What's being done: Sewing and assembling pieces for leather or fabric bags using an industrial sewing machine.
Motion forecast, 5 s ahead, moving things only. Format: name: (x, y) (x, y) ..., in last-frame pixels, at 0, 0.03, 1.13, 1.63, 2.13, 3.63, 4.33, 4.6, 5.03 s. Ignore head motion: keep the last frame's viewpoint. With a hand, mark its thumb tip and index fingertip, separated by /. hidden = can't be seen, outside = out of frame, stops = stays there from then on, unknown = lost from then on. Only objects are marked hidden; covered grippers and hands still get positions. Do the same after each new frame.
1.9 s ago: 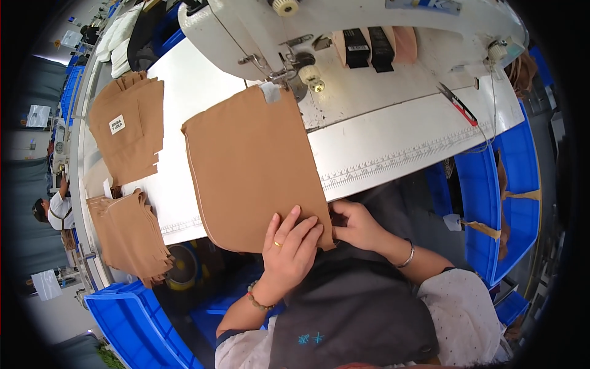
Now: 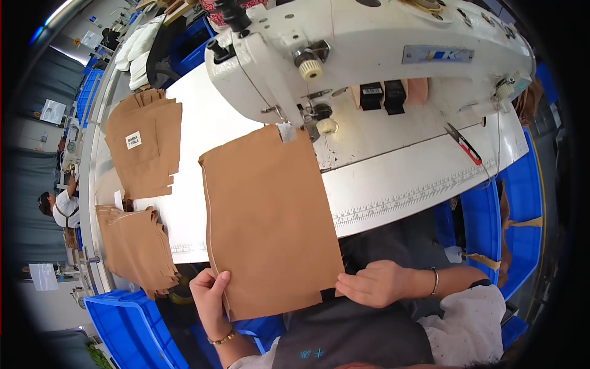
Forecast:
brown fabric bag lining: (270, 224) (270, 223) (258, 188) (252, 175) (244, 174) (215, 129) (219, 163) (226, 188) (242, 188)
left hand: (223, 270)/(223, 275) (224, 269)/(224, 275) (216, 213)/(209, 231) (209, 185)/(201, 202) (204, 162)/(198, 170) (273, 142)/(280, 129) (288, 161)/(282, 139) (279, 153)/(267, 138) (291, 146)/(286, 145)
right hand: (343, 291)/(345, 284) (342, 289)/(345, 282) (337, 225)/(342, 221) (322, 192)/(332, 189) (313, 164)/(315, 160) (330, 153)/(339, 149) (320, 205)/(298, 189) (323, 214)/(305, 190) (319, 191)/(311, 181)

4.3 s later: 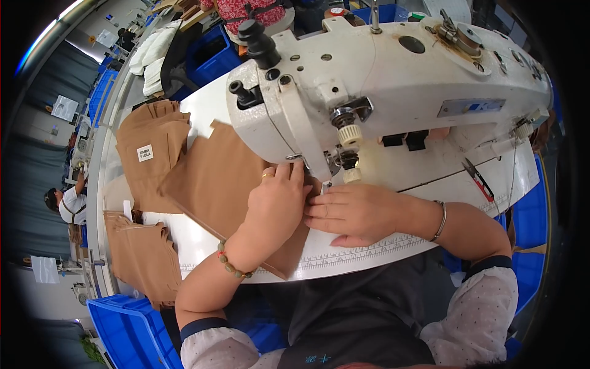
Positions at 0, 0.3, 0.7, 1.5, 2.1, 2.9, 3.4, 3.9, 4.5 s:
brown fabric bag lining: (235, 189) (240, 214) (257, 216) (261, 214) (259, 215) (257, 215) (259, 214) stops
left hand: (304, 191)/(299, 167) (296, 182)/(285, 165) (308, 174)/(303, 173) (317, 165)/(306, 156) (312, 166)/(304, 153) (318, 262)/(319, 257) (334, 269)/(326, 254) (327, 264)/(326, 258) (322, 263)/(323, 264)
right hand: (334, 238)/(314, 222) (335, 246)/(320, 223) (333, 224)/(327, 214) (340, 218)/(334, 211) (341, 214)/(340, 209) (344, 261)/(337, 257) (353, 260)/(345, 254) (349, 260)/(343, 256) (349, 263)/(341, 256)

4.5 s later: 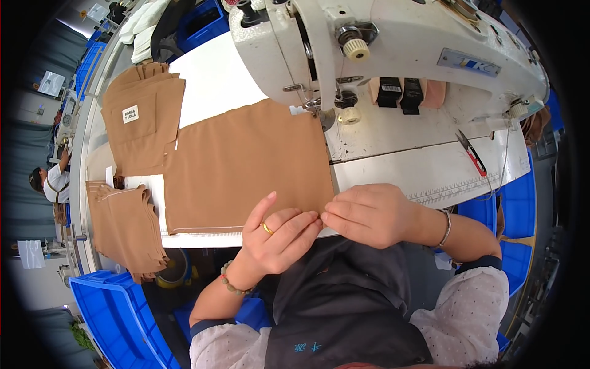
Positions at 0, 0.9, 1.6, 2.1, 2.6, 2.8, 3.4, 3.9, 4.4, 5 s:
brown fabric bag lining: (249, 167) (246, 162) (230, 132) (224, 118) (224, 116) (225, 119) (224, 120) (223, 113) stops
left hand: (312, 224)/(314, 225) (320, 203)/(318, 170) (304, 147)/(303, 125) (306, 143)/(301, 128) (301, 165)/(311, 147) (300, 164)/(310, 146) (298, 164)/(309, 150) (295, 144)/(308, 135) (295, 136)/(303, 128) (289, 134)/(293, 125)
right hand: (341, 224)/(334, 216) (349, 220)/(345, 212) (334, 170)/(339, 167) (331, 150)/(327, 145) (336, 151)/(336, 149) (339, 154)/(339, 151) (341, 158)/(341, 154) (340, 148)/(343, 141) (341, 148)/(346, 144) (341, 146)/(348, 143)

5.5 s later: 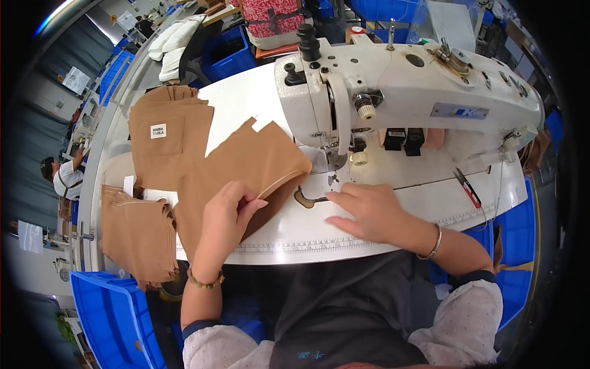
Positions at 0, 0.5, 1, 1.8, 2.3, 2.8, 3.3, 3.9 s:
brown fabric bag lining: (242, 177) (275, 249) (300, 255) (297, 273) (223, 277) (266, 183) (268, 184) (273, 184)
left hand: (265, 204)/(249, 202) (212, 244)/(208, 235) (280, 223)/(275, 220) (274, 229)/(277, 232) (228, 212)/(227, 211) (317, 170)/(315, 165) (316, 158)/(314, 141) (308, 163)/(305, 145)
right hand: (335, 223)/(331, 195) (353, 258)/(335, 247) (333, 258)/(337, 231) (322, 250)/(314, 238) (277, 266)/(269, 257) (334, 220)/(340, 214) (337, 213)/(340, 203) (338, 207)/(342, 201)

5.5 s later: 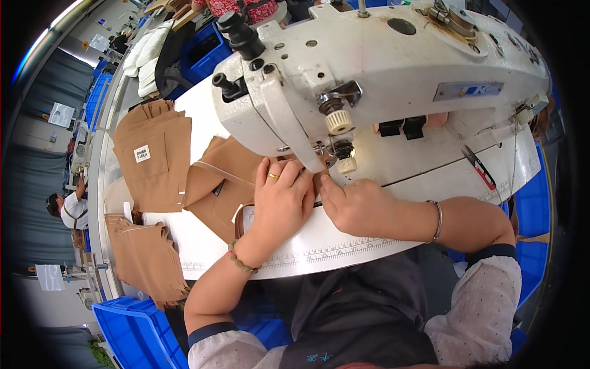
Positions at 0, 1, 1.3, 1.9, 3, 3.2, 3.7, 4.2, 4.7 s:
brown fabric bag lining: (240, 184) (231, 176) (246, 202) (189, 183) (258, 229) (261, 245) (275, 246) (257, 268) (230, 250)
left hand: (306, 184)/(311, 166) (296, 161)/(295, 161) (242, 173)/(234, 154) (148, 199)/(143, 203) (241, 227)/(246, 233) (201, 229)/(215, 233) (249, 231)/(247, 229) (215, 238)/(219, 234) (256, 186)/(248, 178)
right hand: (336, 205)/(339, 195) (331, 190)/(335, 185) (339, 186)/(326, 170) (339, 182)/(327, 167) (281, 235)/(295, 226) (299, 248)/(327, 236) (306, 244)/(307, 235) (293, 291)/(269, 279) (304, 251)/(304, 245)

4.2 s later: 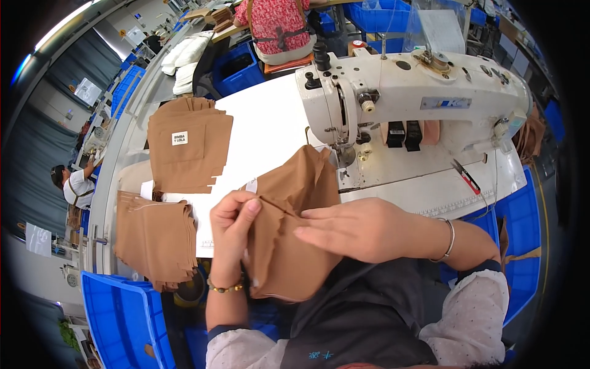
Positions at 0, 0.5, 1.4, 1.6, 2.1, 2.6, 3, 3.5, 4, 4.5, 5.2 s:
brown fabric bag lining: (290, 226) (261, 219) (288, 197) (285, 195) (277, 183) (276, 180) (277, 180) (277, 178) (273, 177) (263, 170) (262, 180)
left hand: (254, 202)/(257, 200) (293, 169)/(286, 164) (328, 164)/(322, 157) (322, 162)/(320, 152) (327, 203)/(328, 178) (319, 202)/(326, 191) (322, 197)/(333, 177) (323, 197)/(334, 178) (321, 191)/(333, 173) (310, 167)/(320, 158) (312, 185)/(316, 164)
right hand: (322, 242)/(305, 226) (324, 227)/(326, 220) (350, 211)/(353, 207) (350, 206)/(354, 204) (351, 201)/(355, 199) (348, 207)/(351, 204) (345, 205)/(348, 196) (348, 202)/(345, 193) (346, 195)/(345, 186) (344, 188)/(348, 183) (349, 190)/(350, 185)

